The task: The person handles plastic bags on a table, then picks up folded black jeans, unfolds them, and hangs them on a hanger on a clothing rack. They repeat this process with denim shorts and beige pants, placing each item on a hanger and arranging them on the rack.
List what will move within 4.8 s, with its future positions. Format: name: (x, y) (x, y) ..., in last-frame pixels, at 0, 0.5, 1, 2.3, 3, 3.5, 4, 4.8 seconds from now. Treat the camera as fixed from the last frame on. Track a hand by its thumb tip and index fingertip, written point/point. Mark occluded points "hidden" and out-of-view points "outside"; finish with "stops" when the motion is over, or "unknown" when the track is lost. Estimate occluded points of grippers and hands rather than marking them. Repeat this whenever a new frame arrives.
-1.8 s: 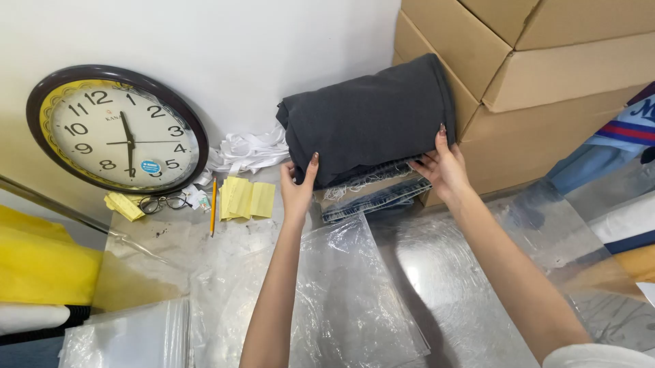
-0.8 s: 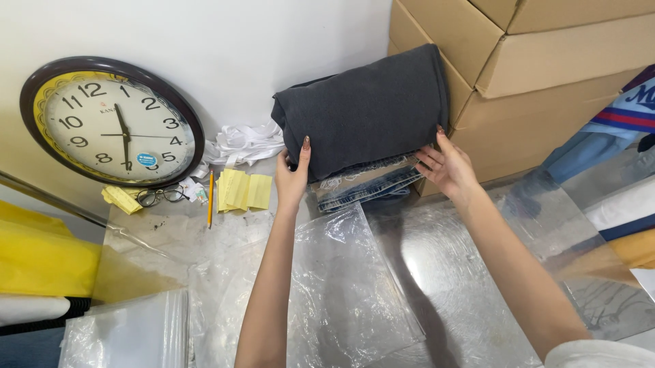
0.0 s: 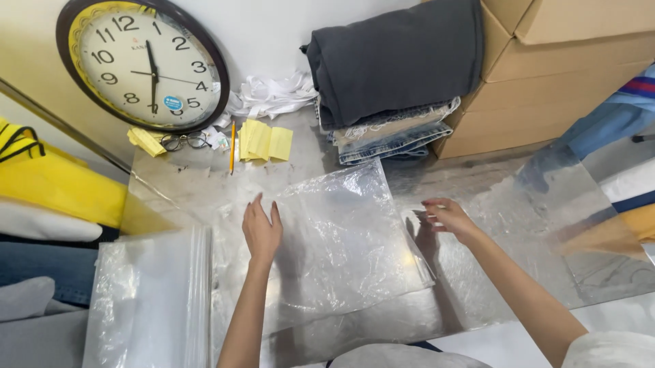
clear plastic bag: (327, 245) (325, 254) (376, 252) (383, 256) (381, 255) (380, 250) (385, 250) (387, 254)
left hand: (273, 204)/(260, 194) (293, 272)/(281, 252) (346, 266)/(336, 243) (326, 324)/(311, 297) (354, 250)/(344, 228) (320, 207)/(310, 190) (311, 204)/(289, 193) (334, 260)/(324, 237)
right hand: (425, 206)/(428, 202) (419, 252)/(420, 258) (475, 255)/(485, 265) (453, 284)/(448, 259) (367, 231)/(359, 210) (341, 211)/(329, 195) (389, 184)/(389, 168) (474, 205)/(478, 199)

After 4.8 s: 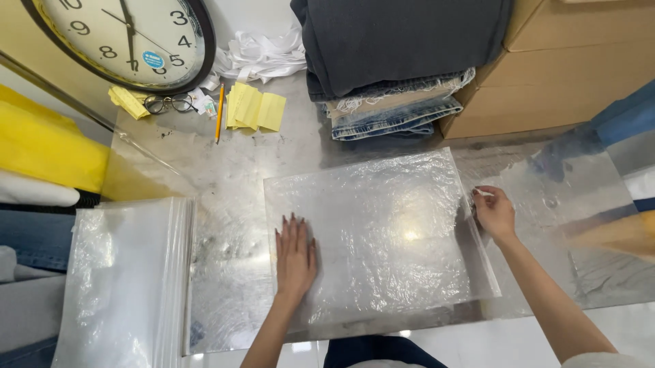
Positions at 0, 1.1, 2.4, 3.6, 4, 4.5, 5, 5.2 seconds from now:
clear plastic bag: (374, 240) (336, 239) (324, 244) (304, 251) (316, 239) (323, 234) (319, 232) (316, 237)
left hand: (313, 245)/(304, 220) (311, 256)/(317, 246) (279, 261)/(281, 268) (252, 242)/(253, 246) (277, 202)/(275, 205) (285, 196)/(285, 179) (304, 251)/(298, 232) (291, 254)/(280, 233)
right hand: (474, 194)/(479, 188) (315, 245)/(322, 249) (380, 263)/(390, 282) (377, 228)/(375, 227) (388, 205)/(390, 199) (401, 222)/(405, 225) (311, 246)/(295, 229) (334, 237)/(328, 216)

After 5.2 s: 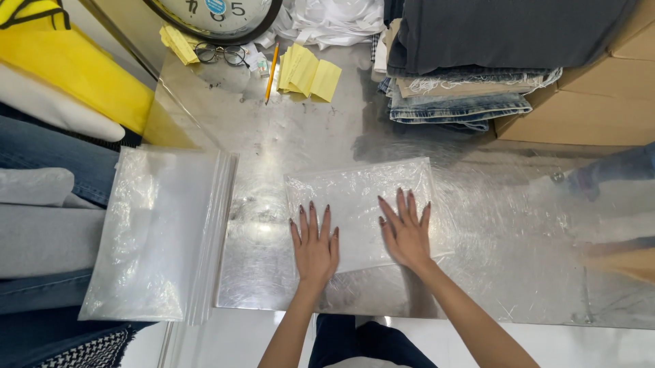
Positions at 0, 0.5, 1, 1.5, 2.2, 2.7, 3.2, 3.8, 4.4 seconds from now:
clear plastic bag: (363, 217) (364, 226) (353, 230) (200, 278) (100, 280) (44, 307) (80, 275) (76, 268) (76, 263)
left hand: (337, 230)/(327, 207) (301, 223)/(284, 211) (276, 229)/(274, 224) (172, 324)/(170, 317) (135, 330)/(139, 328) (133, 325)/(94, 336) (171, 268)/(125, 265) (179, 265)/(116, 264) (185, 230)/(150, 215)
right hand: (382, 220)/(377, 198) (440, 204)/(449, 190) (428, 187)/(430, 181) (283, 149)/(283, 144) (177, 163)/(169, 164) (146, 203)/(126, 179) (148, 254)/(132, 236) (178, 187)/(175, 167) (154, 219)/(128, 201)

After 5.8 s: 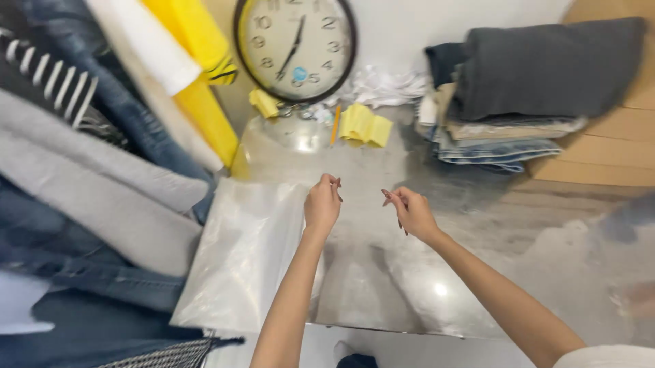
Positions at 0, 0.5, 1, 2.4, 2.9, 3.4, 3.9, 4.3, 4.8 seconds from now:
black jeans: (548, 70) (548, 70) (548, 70) (529, 70) (592, 119) outside outside outside outside
left hand: (335, 186)/(337, 187) (572, 289)/(545, 300) (622, 318)/(608, 311) (487, 94)/(447, 56) (534, 157)/(533, 117) outside outside outside outside
right hand: (388, 197)/(387, 203) (625, 330)/(619, 335) outside (550, 93)/(524, 124) (580, 153)/(537, 142) outside/(654, 223) outside outside outside

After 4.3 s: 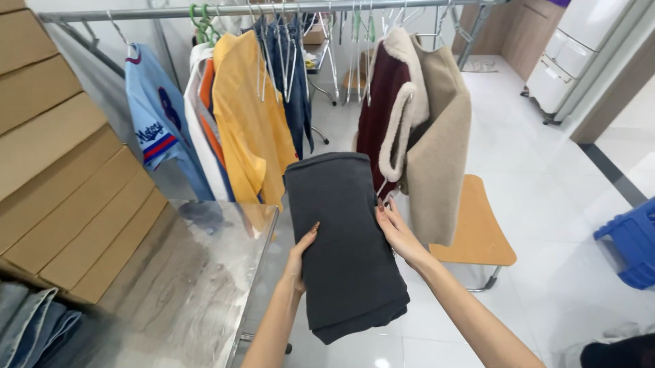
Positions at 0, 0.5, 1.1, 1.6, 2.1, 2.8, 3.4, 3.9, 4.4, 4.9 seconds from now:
black jeans: (346, 245) (340, 216) (340, 188) (368, 195) (350, 193) (358, 198) (373, 193) (379, 208) (375, 200) (384, 190)
left hand: (315, 225)/(318, 223) (313, 192)/(322, 202) (325, 159)/(316, 162) (312, 163)/(340, 184) (310, 167)/(336, 180) (300, 159)/(326, 158) (343, 212)/(330, 152) (334, 207)/(335, 179) (346, 201)/(333, 170) (339, 169)/(345, 177)
right hand: (373, 202)/(369, 198) (374, 174)/(362, 198) (345, 166)/(350, 186) (394, 160)/(398, 173) (383, 209)/(364, 165) (382, 200)/(381, 174) (380, 181)/(397, 193) (358, 187)/(380, 198) (367, 178)/(388, 184) (370, 155)/(378, 163)

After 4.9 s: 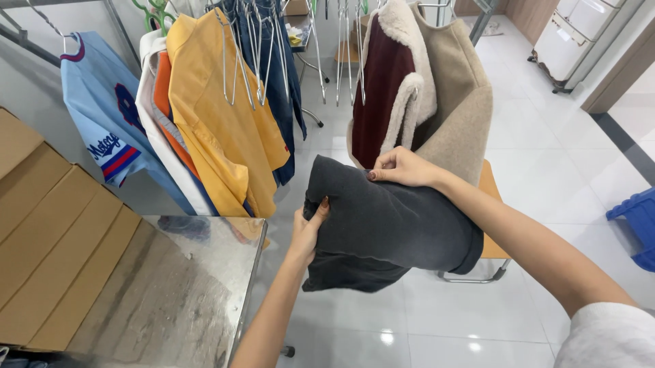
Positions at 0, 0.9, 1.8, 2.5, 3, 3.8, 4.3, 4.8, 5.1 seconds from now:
black jeans: (384, 223) (359, 203) (401, 214) (394, 226) (393, 209) (393, 218) (406, 241) (401, 241) (396, 236)
left hand: (329, 195)/(337, 201) (267, 176)/(303, 181) (352, 238)/(374, 185) (370, 186)/(341, 141) (331, 152)/(326, 156) (366, 212)/(337, 148) (361, 147)/(350, 156) (381, 155)/(383, 159) (415, 165)/(401, 155)
right hand: (365, 173)/(375, 182) (415, 183)/(419, 167) (447, 150)/(433, 170) (462, 165)/(445, 192) (440, 204)/(490, 125) (458, 152)/(455, 145) (451, 168)/(442, 164) (470, 207)/(462, 201) (436, 179)/(439, 172)

